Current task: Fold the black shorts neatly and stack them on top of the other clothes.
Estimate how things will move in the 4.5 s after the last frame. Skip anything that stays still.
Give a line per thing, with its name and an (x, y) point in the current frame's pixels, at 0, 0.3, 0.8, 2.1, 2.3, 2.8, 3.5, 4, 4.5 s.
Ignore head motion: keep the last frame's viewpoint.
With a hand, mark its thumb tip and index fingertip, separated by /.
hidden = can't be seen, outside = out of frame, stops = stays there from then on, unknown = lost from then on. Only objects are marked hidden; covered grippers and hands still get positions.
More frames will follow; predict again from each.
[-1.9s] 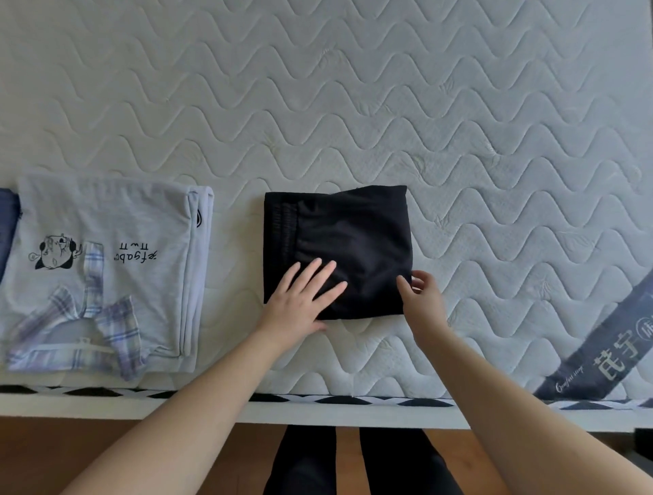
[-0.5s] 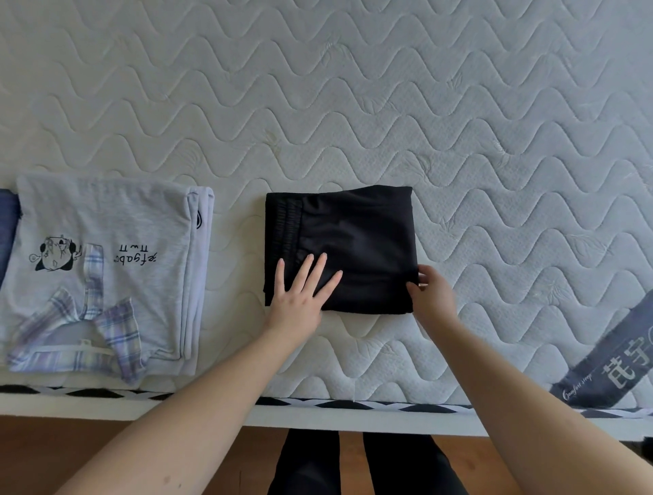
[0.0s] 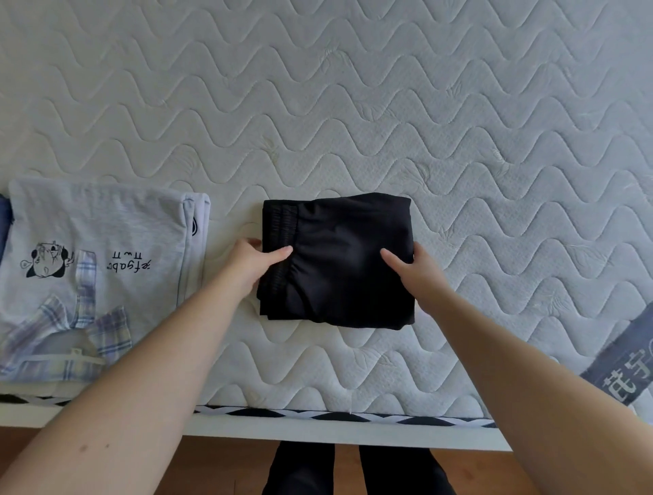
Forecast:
folded black shorts: (338, 261) (342, 263) (351, 361) hidden hidden hidden outside outside outside
left hand: (293, 249)/(269, 244) (301, 259)/(290, 240) (225, 350)/(226, 292) unknown
right hand: (382, 249)/(393, 245) (396, 255)/(399, 243) (495, 339)/(489, 304) unknown

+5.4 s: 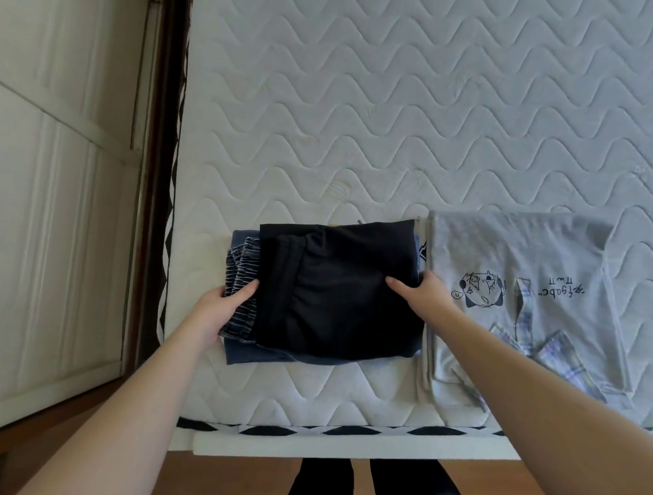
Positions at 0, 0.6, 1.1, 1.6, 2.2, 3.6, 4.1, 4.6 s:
folded black shorts: (339, 290) (343, 292) (518, 280) (567, 272) (542, 271) (425, 319) (448, 391) outside
folded blue jeans: (243, 286) (242, 293) (367, 260) (426, 261) (411, 270) (293, 311) (228, 317) (478, 347)
folded grey polo shirt pile with plaid collar: (524, 306) (524, 306) (524, 306) (524, 306) (524, 306) (404, 444) outside outside
left hand: (259, 280)/(250, 288) (255, 298)/(249, 278) (402, 270)/(394, 246) (469, 271)/(456, 254) (464, 278)/(444, 276) (310, 339)/(306, 320) (220, 407)/(221, 364) outside
right hand: (384, 277)/(406, 277) (397, 284)/(399, 262) (585, 278)/(599, 254) (637, 271)/(648, 249) (612, 268)/(585, 277) (496, 322)/(496, 302) (601, 403)/(612, 375) unknown

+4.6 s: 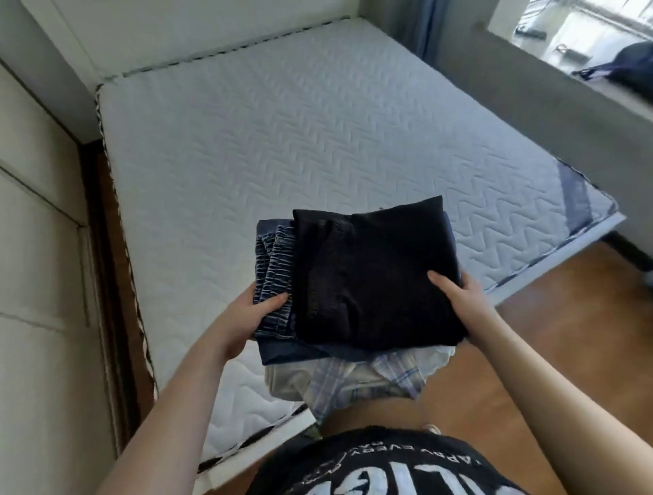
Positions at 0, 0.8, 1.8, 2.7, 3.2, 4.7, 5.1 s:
folded black shorts: (375, 277) (641, 268) outside (601, 168) (562, 171) (549, 177) (552, 175)
folded blue jeans: (276, 283) (541, 230) (630, 167) (557, 150) (528, 153) (505, 166) (507, 162)
folded grey polo shirt pile with plaid collar: (352, 380) (549, 351) (625, 268) (585, 222) (551, 211) (535, 220) (535, 216)
left hand: (287, 294)/(284, 282) (547, 247)/(532, 238) (640, 177)/(624, 176) (552, 167)/(542, 167) (530, 165)/(515, 167) (534, 208)/(522, 221) (535, 205)/(530, 213)
right hand: (429, 272)/(432, 266) outside outside (634, 165)/(628, 162) (588, 171)/(587, 172) (537, 165)/(523, 165) (543, 165)/(531, 163)

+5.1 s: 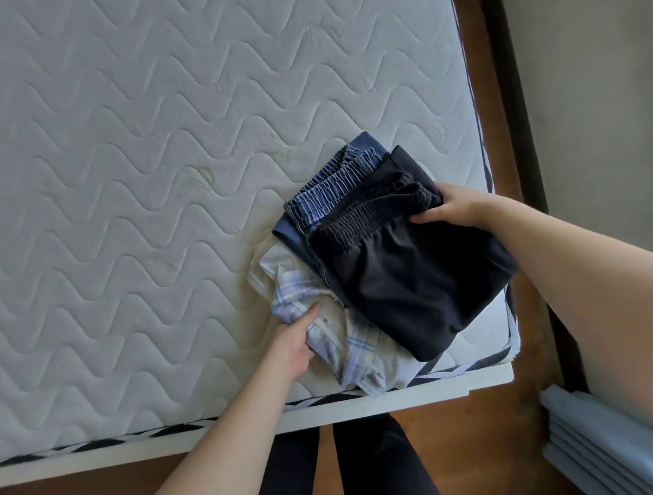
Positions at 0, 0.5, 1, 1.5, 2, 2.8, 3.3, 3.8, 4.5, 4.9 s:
folded black shorts: (413, 253) (436, 279) (413, 288) (392, 294) (404, 297) (402, 294) (413, 305) (411, 197) (367, 81) (365, 88)
folded blue jeans: (333, 187) (427, 174) (519, 233) (509, 279) (527, 281) (506, 245) (512, 247) (543, 136) (461, 42) (464, 62)
folded grey polo shirt pile with plaid collar: (329, 322) (323, 269) (409, 175) (433, 187) (396, 192) stops
left hand: (326, 308)/(324, 311) (320, 246)/(317, 241) (412, 168)/(419, 160) (419, 175)/(416, 156) (388, 266)/(391, 223) (357, 286)/(319, 281) (367, 303)/(346, 274) (354, 198)/(330, 170) (326, 92)/(314, 95) (317, 122)/(305, 113)
right hand: (409, 222)/(405, 199) (461, 252)/(469, 235) (452, 299)/(459, 296) (415, 319)/(416, 317) (486, 305)/(572, 304) (449, 280)/(515, 256) (465, 290)/(500, 263) (486, 193)/(522, 157) (433, 60)/(467, 46) (440, 91)/(463, 91)

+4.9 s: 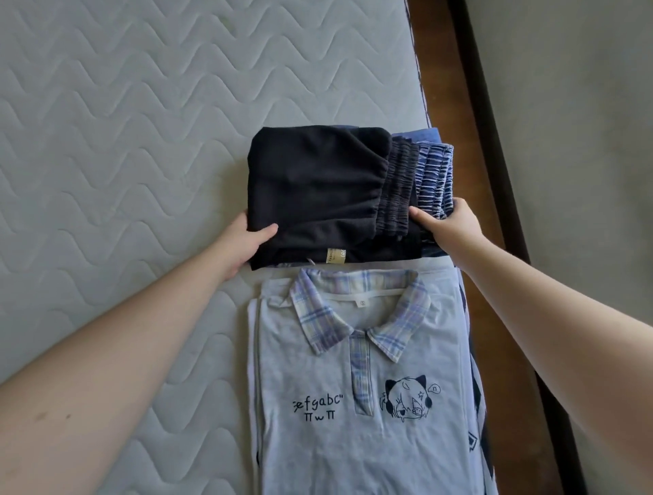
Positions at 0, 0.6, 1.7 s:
folded blue jeans: (434, 179) (436, 194) (436, 194)
folded grey polo shirt pile with plaid collar: (362, 388) (364, 389) (363, 406)
left hand: (278, 226)/(269, 212) (259, 322)/(256, 355) outside
right hand: (408, 207)/(436, 203) (446, 326)/(469, 311) (455, 482)/outside

